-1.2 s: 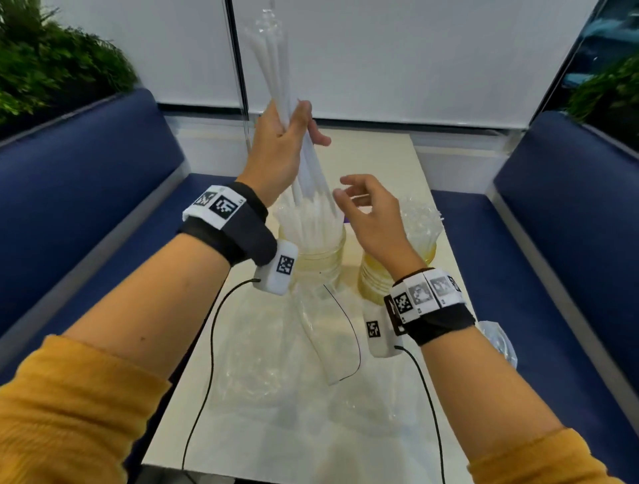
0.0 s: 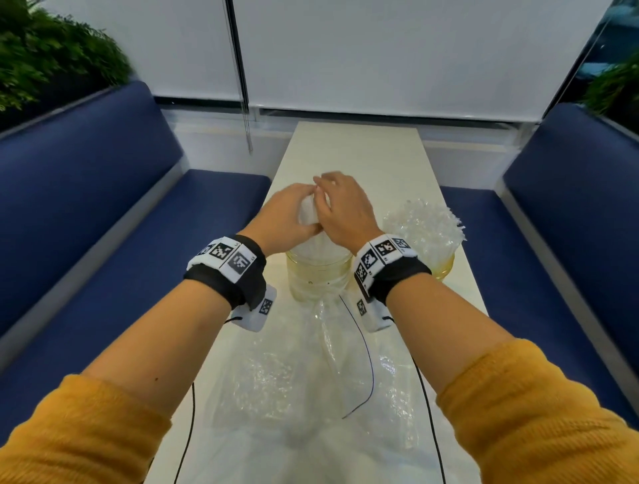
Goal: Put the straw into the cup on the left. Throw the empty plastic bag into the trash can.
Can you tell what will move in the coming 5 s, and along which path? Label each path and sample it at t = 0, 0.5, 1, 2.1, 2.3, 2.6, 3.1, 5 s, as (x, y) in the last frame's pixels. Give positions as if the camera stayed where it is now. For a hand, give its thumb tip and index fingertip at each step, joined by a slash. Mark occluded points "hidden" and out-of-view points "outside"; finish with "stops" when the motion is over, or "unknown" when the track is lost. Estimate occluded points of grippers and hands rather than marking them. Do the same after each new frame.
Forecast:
bundle of wrapped straws: (315, 237) (315, 250) stops
clear plastic bag: (315, 371) (315, 371) (315, 371) (431, 377) (441, 395) (443, 410) (416, 369) hidden
left hand: (323, 221)/(319, 188) (311, 211)/(310, 192) (307, 220)/(311, 208) (351, 326)/(355, 345) (386, 356)/(378, 365) (405, 388)/(393, 368) (355, 352)/(348, 322) unknown
right hand: (320, 190)/(318, 182) (316, 207)/(313, 196) (339, 201)/(335, 205) (537, 328)/(529, 323) (488, 370)/(497, 363) (493, 390)/(496, 399) (526, 372)/(475, 338) unknown

